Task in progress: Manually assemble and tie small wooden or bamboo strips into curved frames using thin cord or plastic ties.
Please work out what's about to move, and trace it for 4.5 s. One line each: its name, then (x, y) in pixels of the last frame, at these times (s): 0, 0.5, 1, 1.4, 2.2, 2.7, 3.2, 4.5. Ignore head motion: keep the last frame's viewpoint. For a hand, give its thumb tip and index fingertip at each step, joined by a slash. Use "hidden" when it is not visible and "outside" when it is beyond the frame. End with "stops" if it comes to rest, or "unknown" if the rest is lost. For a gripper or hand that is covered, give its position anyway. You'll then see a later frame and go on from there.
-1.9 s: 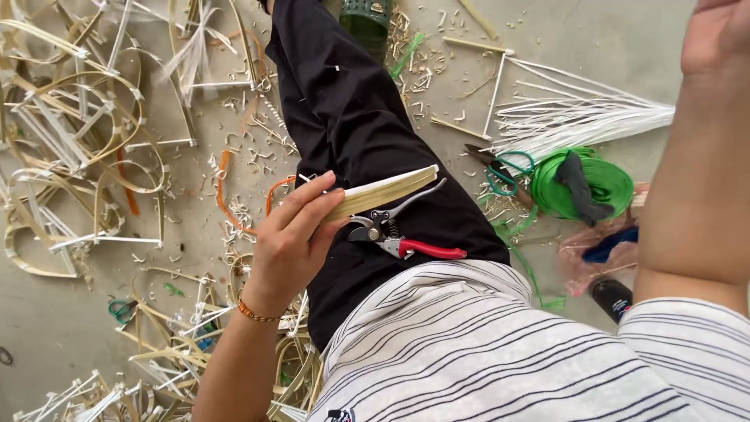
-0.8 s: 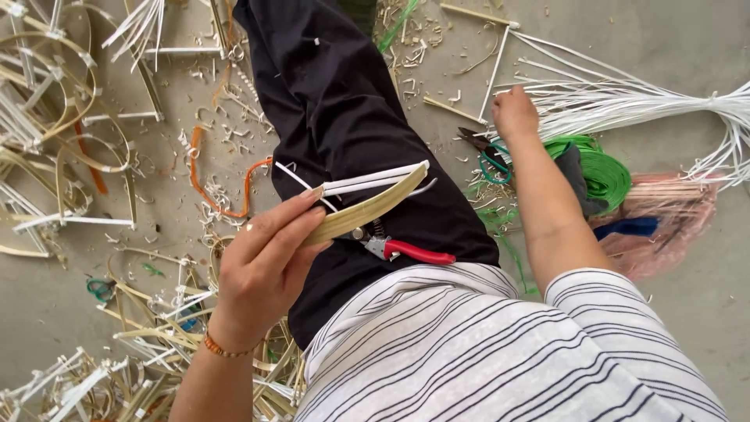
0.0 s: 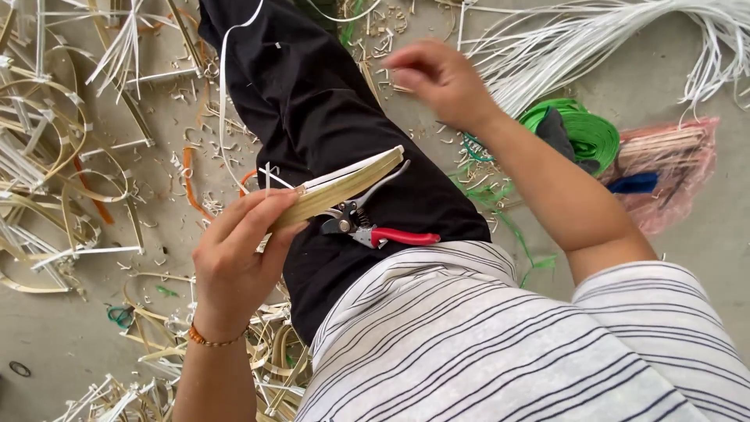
curved bamboo frame with white crossbars: (334, 190) (311, 199) (292, 226) (291, 230) (301, 229) (305, 205) (292, 193) (294, 193)
green-handled scissors: (476, 145) (468, 127) (363, 146) (359, 125) (428, 129) stops
long white tying strip: (224, 82) (199, 113) (172, 133) (177, 143) (277, 174) hidden hidden (375, 152)
left hand: (301, 218)/(288, 194) (297, 221)/(283, 195) (292, 239)/(277, 215) (291, 244)/(278, 219) (297, 232)/(288, 211) (302, 208)/(290, 183) (287, 199)/(272, 173) (290, 204)/(274, 180)
right hand: (402, 93)/(395, 80) (485, 132)/(471, 110) (373, 171)/(333, 128) (367, 154)/(332, 122) (294, 141)/(291, 142) unknown

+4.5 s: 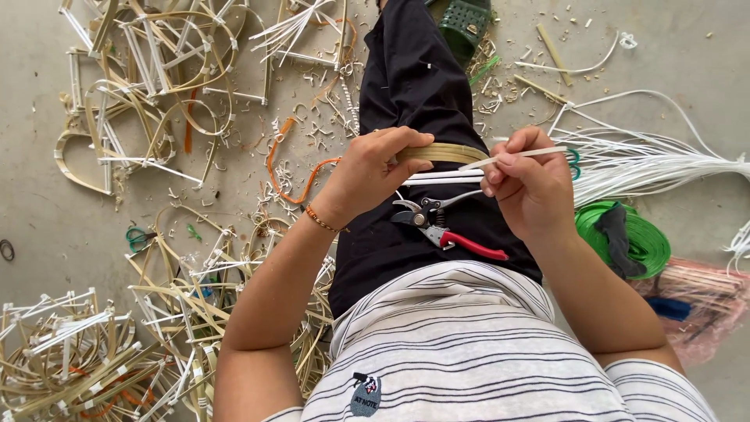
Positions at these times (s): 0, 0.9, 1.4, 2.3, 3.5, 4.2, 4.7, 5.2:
curved bamboo frame with white crossbars: (436, 158) (427, 158) (433, 157) (447, 167) (412, 188) (412, 172) (412, 179) (439, 182)
long white tying strip: (516, 156) (500, 237) (502, 234) (437, 99) (434, 136) (434, 133) (503, 159) (477, 131)
left hand: (428, 165)/(426, 141) (423, 168)/(417, 146) (423, 167)/(430, 136) (428, 175)/(428, 151) (401, 181)/(409, 196) (408, 165)/(415, 173) (418, 181)/(416, 175) (424, 201)/(425, 176)
right hand: (506, 156)/(518, 147) (429, 170)/(438, 184) (425, 167)/(439, 182) (431, 119)/(439, 129) (434, 177)/(438, 186) (407, 195)/(407, 199) (431, 161)/(440, 163) (418, 143)/(429, 161)

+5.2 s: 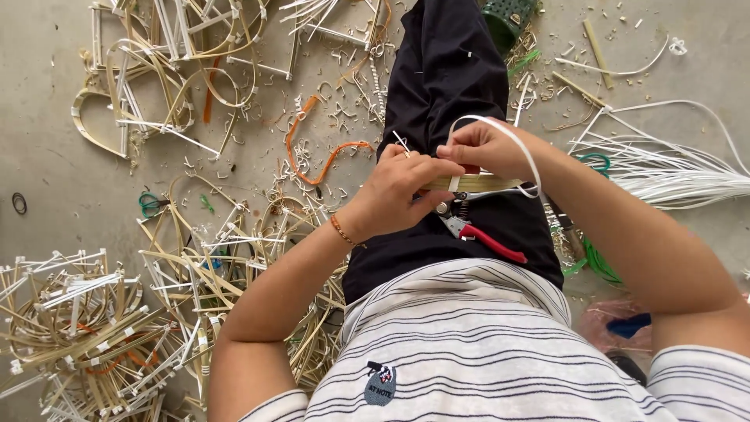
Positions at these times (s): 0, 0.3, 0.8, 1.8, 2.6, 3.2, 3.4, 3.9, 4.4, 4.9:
curved bamboo frame with white crossbars: (469, 183) (463, 186) (456, 183) (476, 190) (459, 186) (471, 180) (476, 175) (519, 156) (435, 114) (499, 136)
long white tying strip: (510, 135) (545, 111) (511, 165) (482, 122) (537, 197) (509, 130) (511, 115) (440, 142) (489, 131) (498, 103)
left hand: (451, 200)/(455, 175) (441, 202)/(449, 180) (443, 195)/(444, 175) (447, 210)/(458, 186) (449, 205)/(451, 179) (437, 187)/(459, 165) (437, 169)/(466, 155) (411, 149)/(424, 135) (396, 158)/(406, 154) (416, 164)/(443, 169)
right hand: (448, 141)/(457, 161) (617, 39)/(618, 64) (443, 225)/(441, 219) (503, 78)/(499, 88) (467, 166)/(470, 167) (445, 150)/(455, 167) (449, 141)/(454, 159) (450, 142)/(443, 136) (625, 109)/(638, 115) (463, 123)/(474, 102)

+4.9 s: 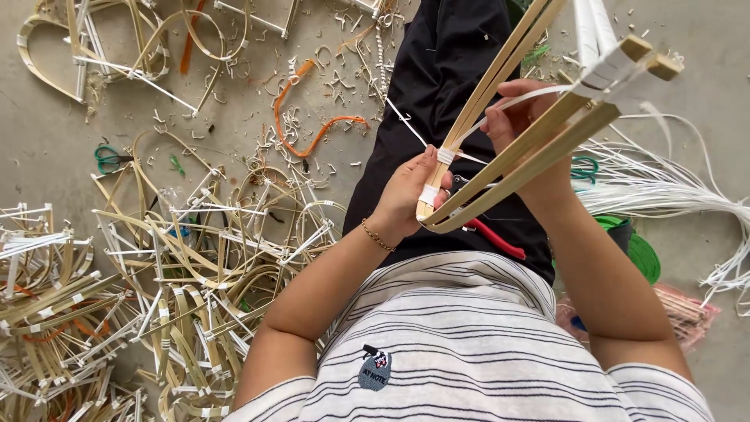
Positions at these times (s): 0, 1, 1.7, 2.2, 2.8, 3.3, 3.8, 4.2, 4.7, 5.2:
curved bamboo frame with white crossbars: (521, 129) (531, 126) (522, 126) (536, 137) (506, 120) (345, 33) (418, 116) (449, 43) (462, 54) (467, 84)
green-handled scissors: (582, 169) (582, 169) (582, 169) (582, 169) (582, 169) (582, 169) (582, 169) (583, 180) (583, 191) (600, 232)
long white tying strip: (533, 94) (520, 99) (505, 127) (530, 73) (497, 102) (509, 203) (497, 177) (558, 152) (542, 155) (595, 161)
left hand: (429, 147)/(456, 156) (437, 148)/(452, 167) (449, 159)/(463, 173) (432, 138)/(451, 152) (422, 127)/(436, 142) (354, 52)/(376, 45) (490, 130)/(498, 140) (500, 104)/(506, 119) (492, 130)/(500, 124) (545, 125)/(554, 124)
right hand: (492, 110)/(507, 89) (455, 148)/(462, 132) (466, 162)/(465, 148) (456, 156)/(474, 144) (454, 196)/(443, 193) (663, 321)/(653, 319) (485, 195)/(484, 198) (615, 170)/(619, 161) (581, 195)/(576, 184) (583, 226)/(596, 195)

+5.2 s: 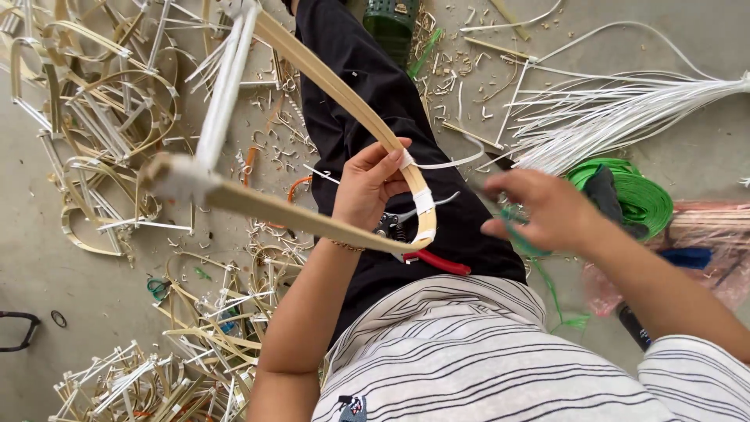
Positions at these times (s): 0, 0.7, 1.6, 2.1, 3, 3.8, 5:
curved bamboo frame with white crossbars: (299, 158) (368, 119) (377, 216) (409, 229) hidden hidden hidden
curved bamboo frame with white crossbars: hidden hidden hidden hidden (301, 328) (284, 324) (370, 252)
green-handled scissors: (516, 217) (491, 133) (330, 319) stops
left hand: (395, 152)/(408, 144) (358, 159)/(351, 136) (279, 191)/(271, 170) (330, 252)/(314, 212) (203, 219)/(208, 216) (269, 308)/(262, 309) (283, 228)/(289, 213)
right hand: (486, 226)/(489, 185) (496, 154)/(510, 111) (424, 217)/(415, 168) (476, 192)/(468, 148) (498, 155)/(493, 127) (461, 178)/(452, 163) (431, 249)/(424, 239)

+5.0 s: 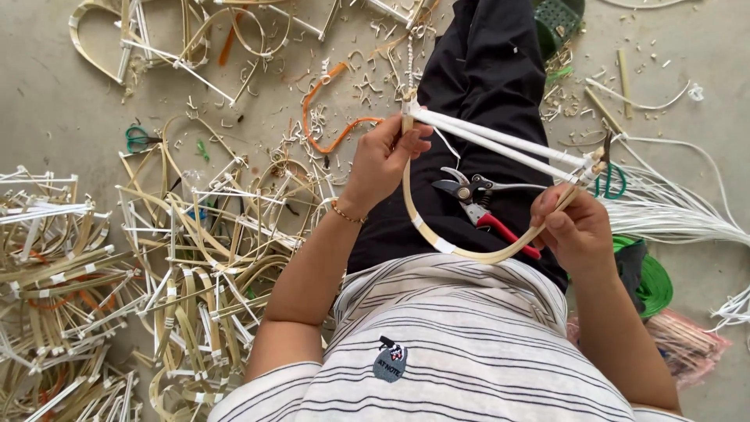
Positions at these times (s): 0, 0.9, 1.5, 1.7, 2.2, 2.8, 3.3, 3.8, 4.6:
curved bamboo frame with white crossbars: (492, 193) (478, 168) (517, 164) (524, 143) (505, 103) (499, 170) (490, 182) (483, 168) (491, 151)
left hand: (417, 129)/(424, 121) (427, 116)/(431, 114) (416, 125)/(421, 116) (422, 120)/(427, 115) (482, 133)/(486, 134) (491, 178)/(498, 156) (480, 187)/(462, 186) (467, 168)/(455, 162) (484, 155)/(471, 139)
right hand: (558, 218)/(544, 211) (494, 257)/(530, 216) (607, 254)/(582, 198) (617, 190)/(590, 176) (536, 136)/(547, 103) (525, 172)/(525, 156) (499, 195)/(509, 188) (501, 190)/(508, 177) (502, 167)/(505, 157)

